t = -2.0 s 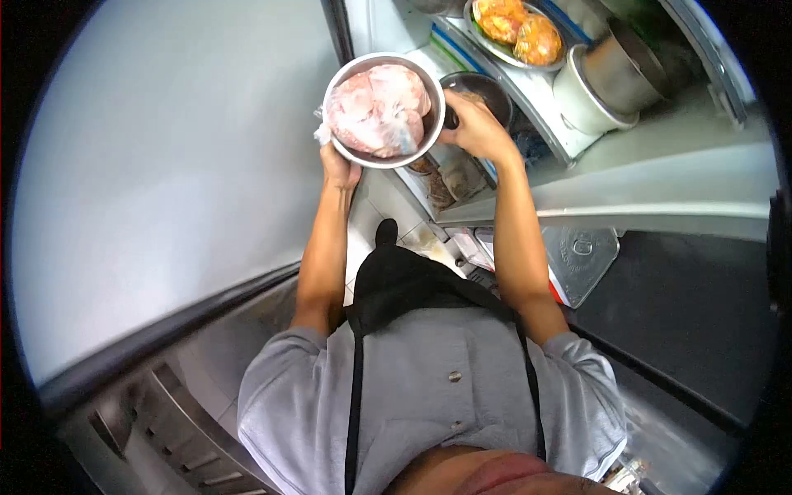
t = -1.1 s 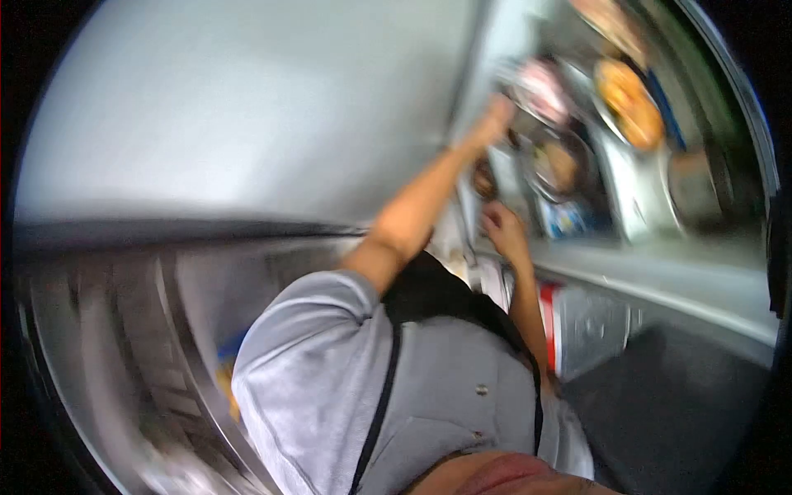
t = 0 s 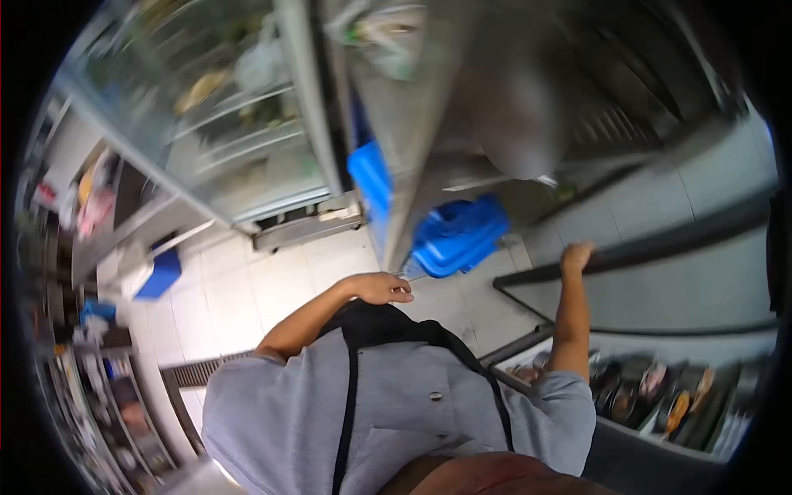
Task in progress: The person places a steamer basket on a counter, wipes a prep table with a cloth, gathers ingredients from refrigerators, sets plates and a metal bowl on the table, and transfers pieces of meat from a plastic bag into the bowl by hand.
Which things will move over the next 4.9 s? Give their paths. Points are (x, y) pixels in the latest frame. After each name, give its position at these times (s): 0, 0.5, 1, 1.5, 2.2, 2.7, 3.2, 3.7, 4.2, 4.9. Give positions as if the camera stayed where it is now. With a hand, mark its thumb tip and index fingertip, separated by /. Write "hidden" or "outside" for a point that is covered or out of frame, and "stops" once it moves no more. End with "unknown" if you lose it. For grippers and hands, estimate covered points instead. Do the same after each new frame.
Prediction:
white wiping cloth: hidden hidden hidden (89, 427) (89, 427) (89, 427) (86, 425) (91, 429) (86, 435) (100, 450)
left hand: (411, 298)/(406, 294) (248, 336)/(256, 339) (247, 399)/(257, 400) (231, 407)/(239, 409) (160, 428)/(166, 429) (116, 417)/(125, 420) (85, 426)/(83, 426) (88, 429)/(88, 429) (86, 437)/(84, 437) (97, 442)/(97, 450)
right hand: (569, 253)/(575, 252) (420, 291)/(422, 289) (295, 288)/(296, 285) (205, 296)/(209, 295) (134, 351)/(137, 350) (102, 377)/(102, 376) (76, 415)/(78, 416) (75, 420)/(76, 420) (80, 422)/(80, 422) (88, 427)/(90, 427)

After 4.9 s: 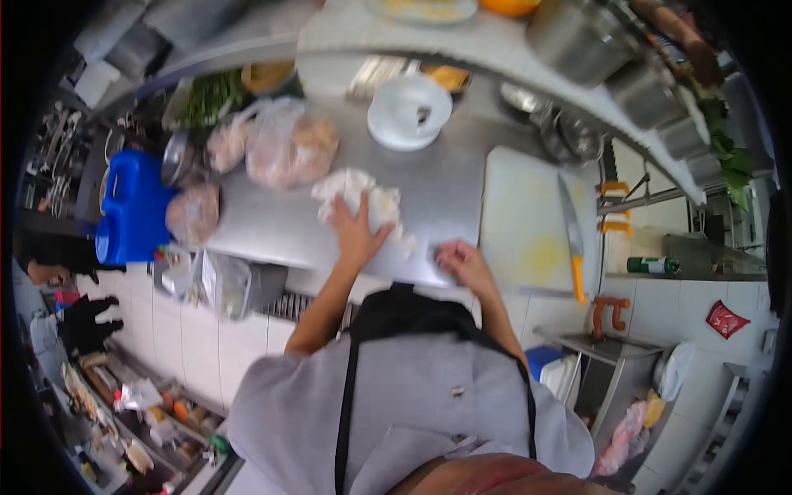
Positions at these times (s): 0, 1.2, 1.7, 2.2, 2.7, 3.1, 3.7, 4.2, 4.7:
white wiping cloth: (361, 204) (418, 153) (445, 233) (250, 240) (214, 259) hidden hidden hidden hidden
left hand: (388, 226)/(363, 193) (431, 158)/(410, 131) (443, 257)/(449, 229) (264, 266)/(237, 252) (177, 369)/(175, 366) (207, 414)/(215, 418) (104, 361)/(106, 363) (86, 324)/(91, 326) (70, 281)/(72, 282)
right hand: (443, 256)/(441, 251) (480, 289)/(476, 285) (504, 318)/(502, 309) (431, 336)/(430, 325) (208, 338)/(214, 329) (116, 338)/(115, 335) (98, 320)/(99, 315) (65, 302)/(66, 299) (46, 284)/(46, 278)

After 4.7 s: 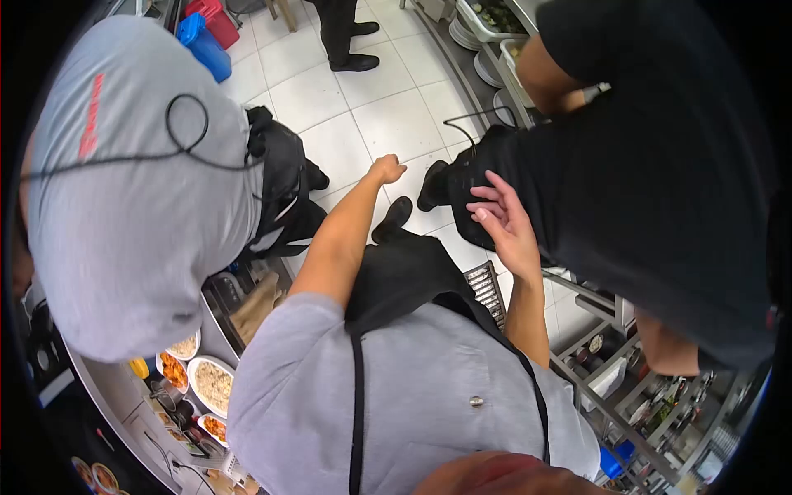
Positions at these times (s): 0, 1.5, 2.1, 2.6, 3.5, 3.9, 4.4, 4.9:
white oval plate: hidden hidden hidden (467, 81) (435, 78) (396, 132) (393, 290) (375, 376)
white oval plate: hidden hidden hidden hidden (467, 67) (425, 70) (434, 202) (484, 361)
left hand: (405, 169)/(395, 165) (420, 61)/(420, 54) (427, 37)/(428, 36) (451, 56)/(451, 59) (459, 51)/(461, 56) (439, 48)/(443, 59) (456, 186)/(465, 200) (504, 357)/(502, 360)
right hand: (477, 213)/(484, 178) (460, 84)/(459, 86) (467, 73)/(465, 79) (448, 96)/(450, 105) (407, 87)/(409, 97) (368, 128)/(365, 141) (372, 272)/(369, 274) (362, 355)/(363, 355)

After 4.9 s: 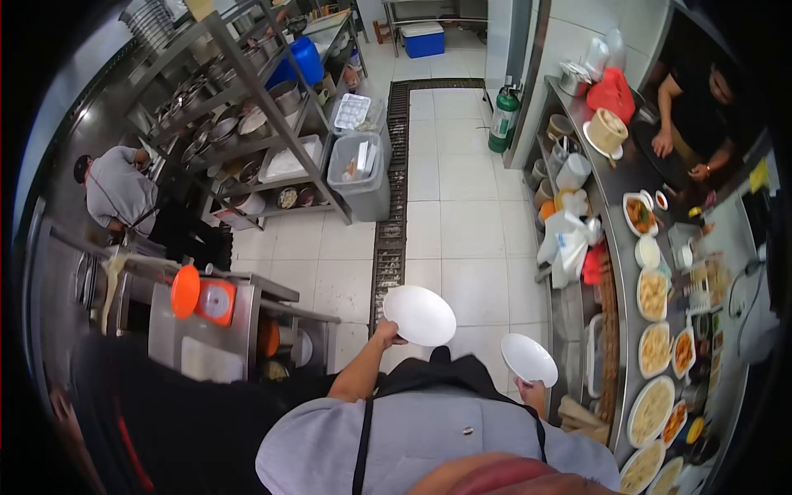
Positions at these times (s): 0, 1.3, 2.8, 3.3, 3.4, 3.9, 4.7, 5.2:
white oval plate: (528, 359) (443, 66) (317, 26) stops
white oval plate: (420, 316) (344, 40) (303, 41) stops
left hand: (399, 324)/(401, 313) (344, 39)/(340, 41) (316, 33)/(313, 37) (324, 29)/(325, 33) (322, 29)/(324, 32) (324, 29)/(325, 32) (291, 40)/(286, 42) (287, 46)/(284, 47)
right hand: (528, 376)/(527, 370) (447, 68)/(448, 72) (329, 16)/(327, 19) (327, 20)/(326, 22) (328, 18)/(326, 20) (334, 18)/(333, 20) (314, 36)/(313, 39) (314, 34)/(316, 38)

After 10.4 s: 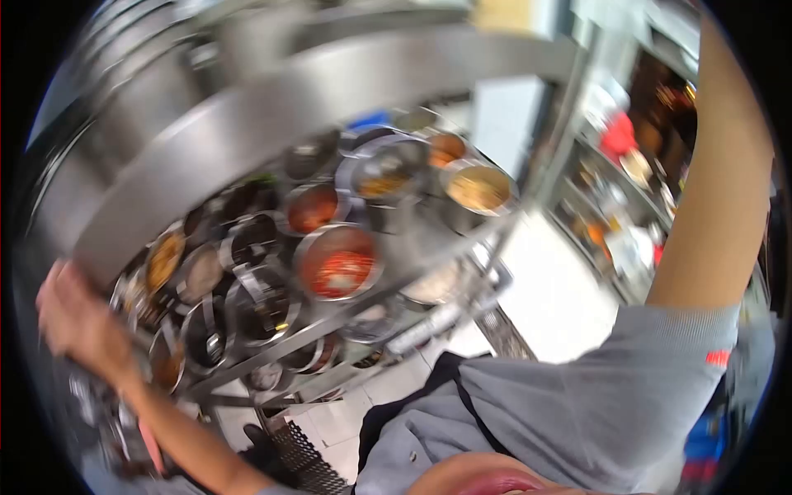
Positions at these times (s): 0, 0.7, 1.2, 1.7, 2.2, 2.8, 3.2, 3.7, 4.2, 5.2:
clear plastic bag of chicken pieces: (306, 142) (306, 142) (306, 142) (306, 142) (306, 142) (308, 131) (315, 117) stops
deep stainless steel bowl: hidden (609, 179) (574, 187) (443, 119) (337, 91) (325, 115) (327, 101) stops
handful of raw chicken pieces: hidden hidden hidden hidden hidden hidden hidden (307, 145) (307, 143) (329, 87)

